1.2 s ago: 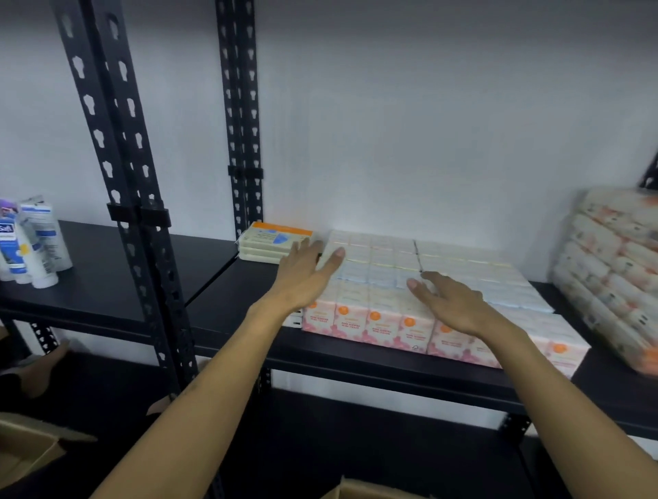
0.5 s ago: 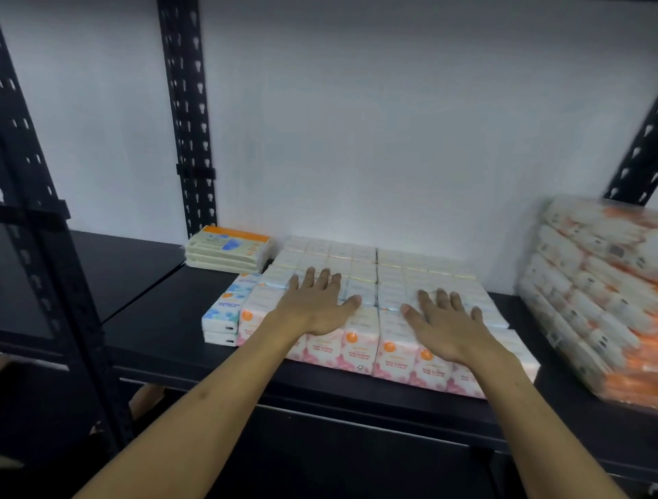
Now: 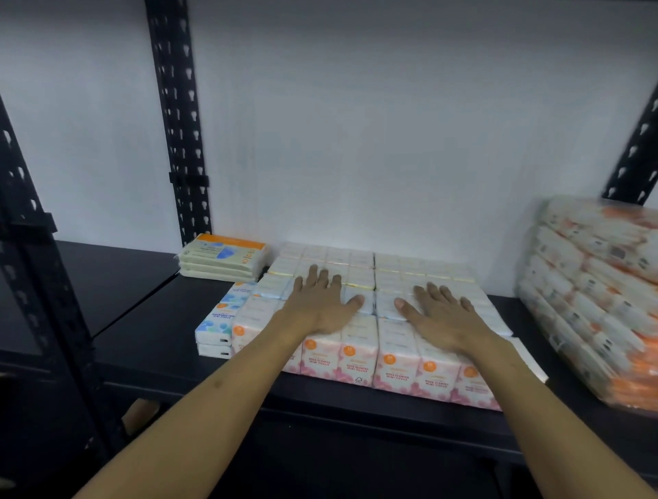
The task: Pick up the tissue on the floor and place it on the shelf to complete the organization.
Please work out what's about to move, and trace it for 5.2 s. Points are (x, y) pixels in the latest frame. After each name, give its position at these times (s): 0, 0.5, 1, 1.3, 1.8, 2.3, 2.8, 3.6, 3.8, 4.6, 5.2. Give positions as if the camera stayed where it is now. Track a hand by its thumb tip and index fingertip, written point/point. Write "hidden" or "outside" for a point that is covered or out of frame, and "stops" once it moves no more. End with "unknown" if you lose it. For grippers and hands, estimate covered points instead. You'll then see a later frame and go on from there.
left hand: (360, 295)/(337, 271) (364, 297)/(339, 272) (376, 272)/(360, 260) (442, 261)/(426, 246) outside/(589, 218) outside/(621, 235) outside/(604, 218) (220, 250)/(217, 245) (180, 281)/(178, 265) (179, 256)/(187, 261) (183, 252)/(189, 257)
right hand: (400, 300)/(417, 283) (396, 299)/(414, 285) (396, 276)/(413, 270) (469, 263)/(481, 240) outside (653, 307)/outside outside (292, 273)/(308, 249) (249, 272)/(263, 252) (245, 272)/(242, 249) (247, 272)/(241, 250)

